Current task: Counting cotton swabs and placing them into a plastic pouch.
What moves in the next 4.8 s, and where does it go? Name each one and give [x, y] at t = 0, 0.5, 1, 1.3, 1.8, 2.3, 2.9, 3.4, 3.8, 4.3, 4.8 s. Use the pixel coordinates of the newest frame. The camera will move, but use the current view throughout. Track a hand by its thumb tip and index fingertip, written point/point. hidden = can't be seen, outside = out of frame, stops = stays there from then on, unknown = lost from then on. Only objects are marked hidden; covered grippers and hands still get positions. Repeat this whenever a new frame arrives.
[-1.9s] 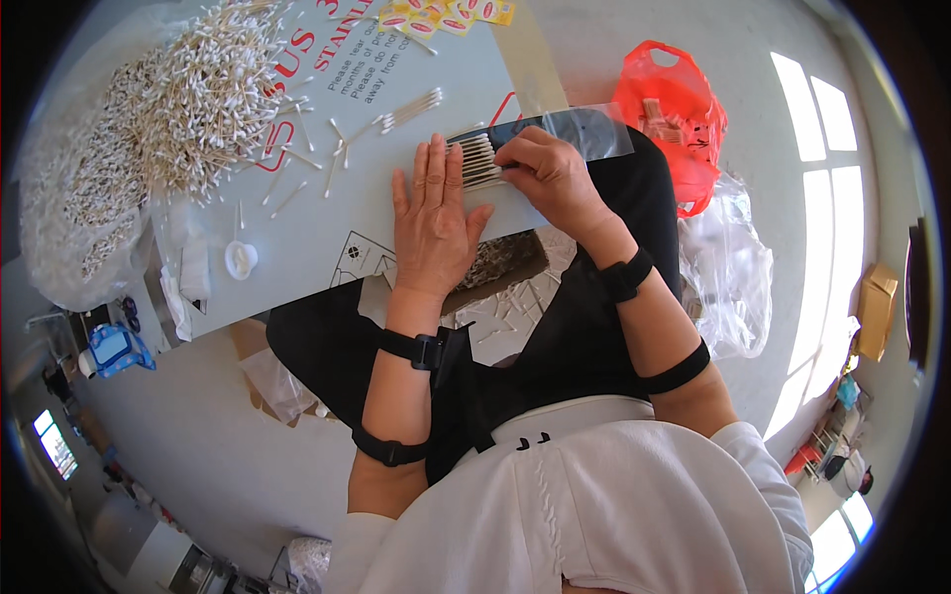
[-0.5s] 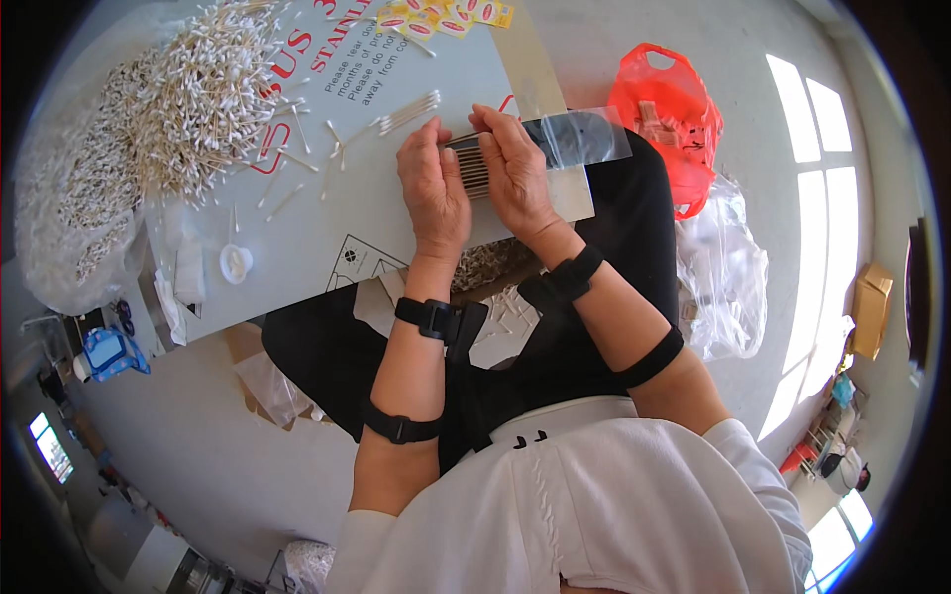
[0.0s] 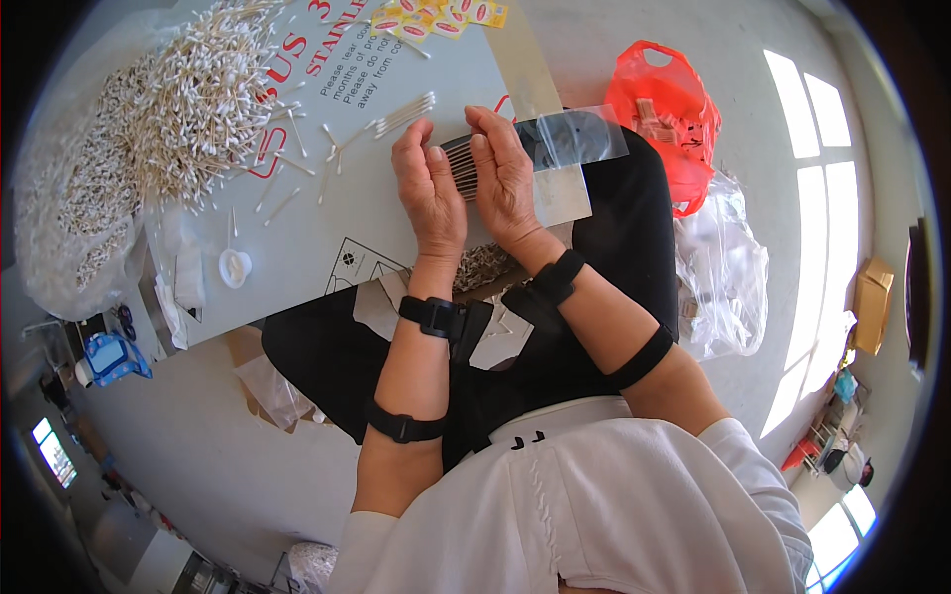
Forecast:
row of cotton swabs: [461, 168] [469, 168] [469, 167] [469, 169] [471, 169] [470, 170] [470, 171] [473, 173] [472, 178] [488, 164] [503, 150]
left hand: [437, 147]/[426, 121] [488, 199]/[454, 143] [496, 204]/[453, 141] stops
right hand: [478, 135]/[471, 110] [502, 126]/[490, 109] [511, 187]/[508, 185] [507, 189]/[502, 181] [506, 182]/[502, 172] [500, 168]/[496, 158] [501, 170]/[497, 162] [501, 166]/[494, 154] [498, 189]/[479, 142] [542, 143]/[544, 129] [543, 151]/[551, 149]

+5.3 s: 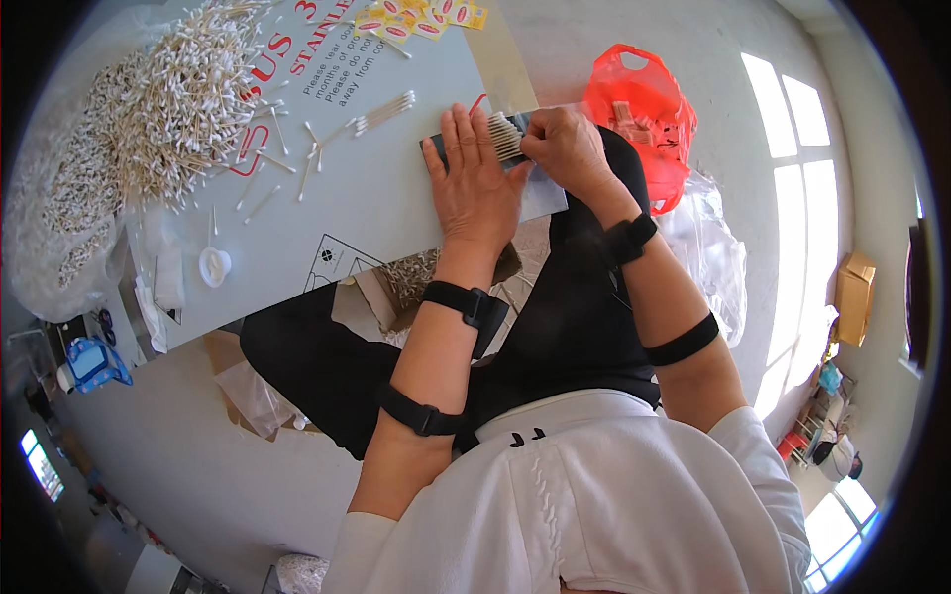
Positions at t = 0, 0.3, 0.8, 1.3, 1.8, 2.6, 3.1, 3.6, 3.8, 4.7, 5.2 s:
row of cotton swabs: [495, 140] [509, 140] [517, 135] [518, 142] [529, 140] [522, 145] [519, 150] [514, 154] [514, 154] [515, 145] [522, 141]
clear plastic pouch: [551, 128] [555, 126] [557, 123] [547, 134] [550, 131] [549, 135] [548, 137] [536, 143] [536, 143] [552, 131] [560, 128]
yellow paper label: hidden hidden hidden hidden hidden [460, 12] [460, 12] [471, 24] [464, 26] [482, 141] [502, 138]
left hand: [524, 163]/[477, 111] [535, 170]/[491, 116] [530, 169]/[507, 111] [491, 128]/[456, 93] [513, 122]/[476, 86] [390, 96]/[379, 81] [449, 28]/[444, 8] [456, 50]/[448, 24] [456, 55]/[445, 22] [462, 133]/[456, 132] [469, 135]/[463, 141]
right hand: [526, 142]/[536, 145] [526, 139]/[535, 143] [524, 141]/[535, 145] [554, 120]/[549, 124] [543, 127]/[545, 127] [548, 138]/[549, 139] [559, 136]/[553, 138] [484, 37]/[488, 22] [473, 42]/[477, 31] [556, 135]/[559, 146] [537, 140]/[548, 148]

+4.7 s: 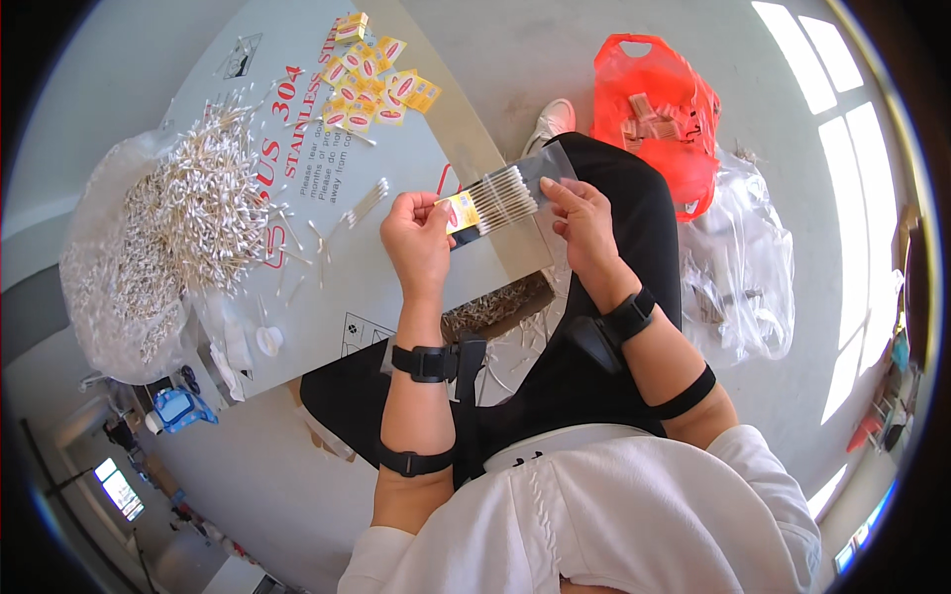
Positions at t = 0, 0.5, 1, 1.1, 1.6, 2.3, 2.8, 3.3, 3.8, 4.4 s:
yellow paper label: [459, 211] [478, 203] [485, 205] [486, 204] [486, 198] [483, 208] [484, 207] [484, 208] [485, 204] [495, 202]
left hand: [448, 199]/[442, 199] [454, 199]/[450, 208] [465, 201]/[457, 210] [466, 196]/[458, 206] [468, 193]/[466, 205] [466, 210]/[460, 220] [472, 213]/[473, 225] [477, 214]/[475, 221] [477, 211]/[476, 217] [478, 203]/[473, 214]
right hand: [545, 176]/[555, 182] [522, 188]/[536, 193] [523, 185]/[531, 193] [521, 185]/[528, 192] [521, 186]/[528, 193] [518, 187]/[526, 188] stops

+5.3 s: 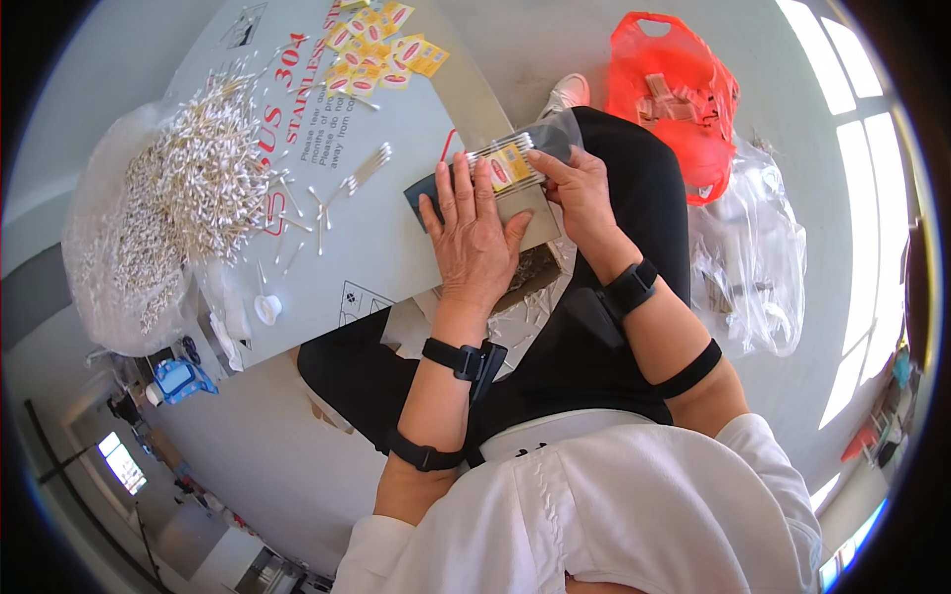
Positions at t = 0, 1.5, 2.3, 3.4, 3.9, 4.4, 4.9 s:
left hand: [524, 213]/[479, 160] [342, 203]/[330, 195] [375, 250]/[364, 247] [344, 190]/[334, 175] [283, 161]/[289, 149] [351, 168]/[343, 160] [302, 212]/[279, 195]
right hand: [530, 147]/[537, 153] [416, 210]/[406, 205] [416, 211]/[408, 207] stops

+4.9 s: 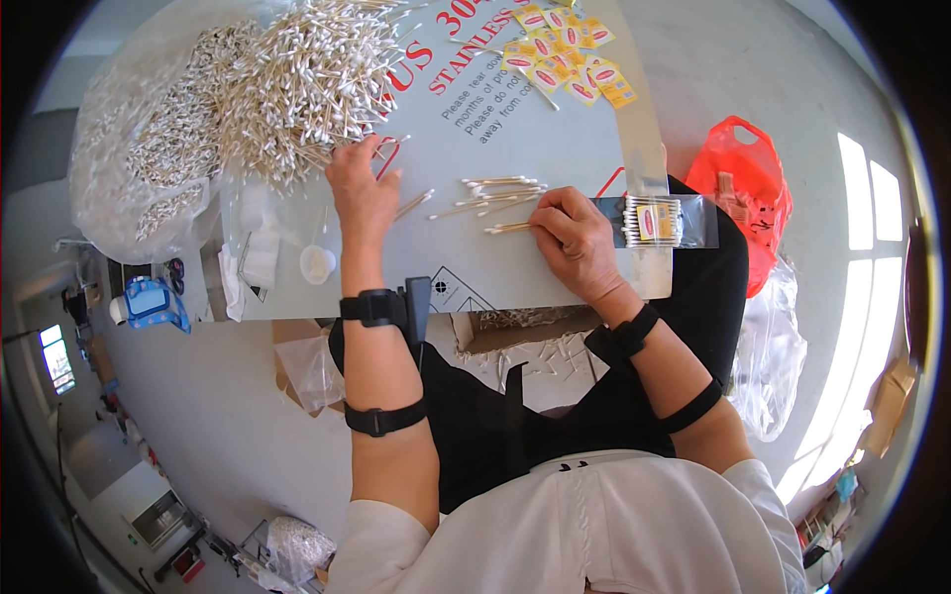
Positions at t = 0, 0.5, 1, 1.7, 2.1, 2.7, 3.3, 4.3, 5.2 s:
single cotton swab: hidden hidden [421, 154] [430, 191] [461, 228] [516, 238] [529, 313] hidden hidden
single cotton swab: hidden hidden hidden hidden hidden hidden [472, 227] [491, 209] [537, 328]
left hand: [394, 172]/[377, 143] [417, 195]/[406, 186] [494, 174]/[489, 165] [387, 182]/[391, 188] [413, 213]/[413, 217] [506, 316]/[505, 317] [507, 316]/[505, 313] [486, 198]/[482, 195] [510, 323]/[507, 325]
right hand: [540, 228]/[541, 223] [543, 226]/[543, 223] [542, 227]/[543, 223] [543, 226]/[542, 219] [516, 236]/[514, 211] [525, 255]/[532, 253] [543, 312]/[546, 304] [566, 223]/[572, 207] [555, 333]/[564, 330]

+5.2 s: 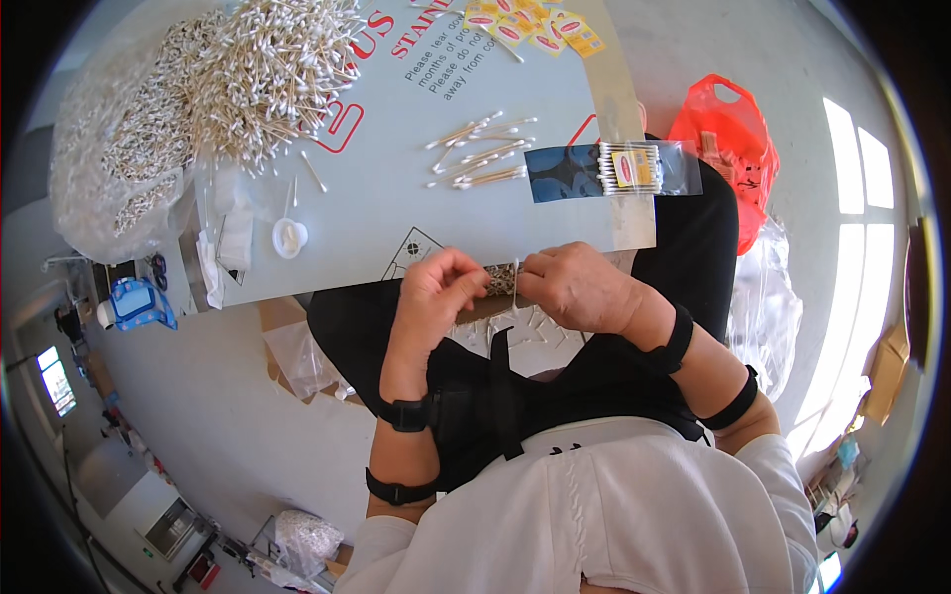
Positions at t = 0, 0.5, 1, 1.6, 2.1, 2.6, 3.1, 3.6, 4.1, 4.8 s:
small bunch of cotton swabs: [489, 177] [489, 177] [501, 176] [505, 153] [499, 154] [513, 163] [508, 155] [508, 160] [509, 158] [516, 160]
single cotton swab: hidden hidden hidden hidden hidden [506, 141] [524, 221] [517, 235] hidden hidden
left hand: [487, 283]/[484, 285] [441, 144]/[437, 130] [478, 138]/[472, 125] [528, 172]/[484, 106] [448, 127]/[425, 101] [494, 154]/[503, 145] [512, 225]/[510, 222] [481, 145]/[477, 125] [483, 152]/[485, 147] [492, 149]/[491, 116]
right hand: [535, 292]/[545, 287] [523, 216]/[525, 198] [537, 195]/[535, 174] [562, 129]/[556, 109] [536, 105]/[521, 86] [575, 109]/[559, 100] [584, 119]/[569, 110] [558, 144]/[558, 133] [531, 280]/[533, 277] [556, 152]/[561, 140]

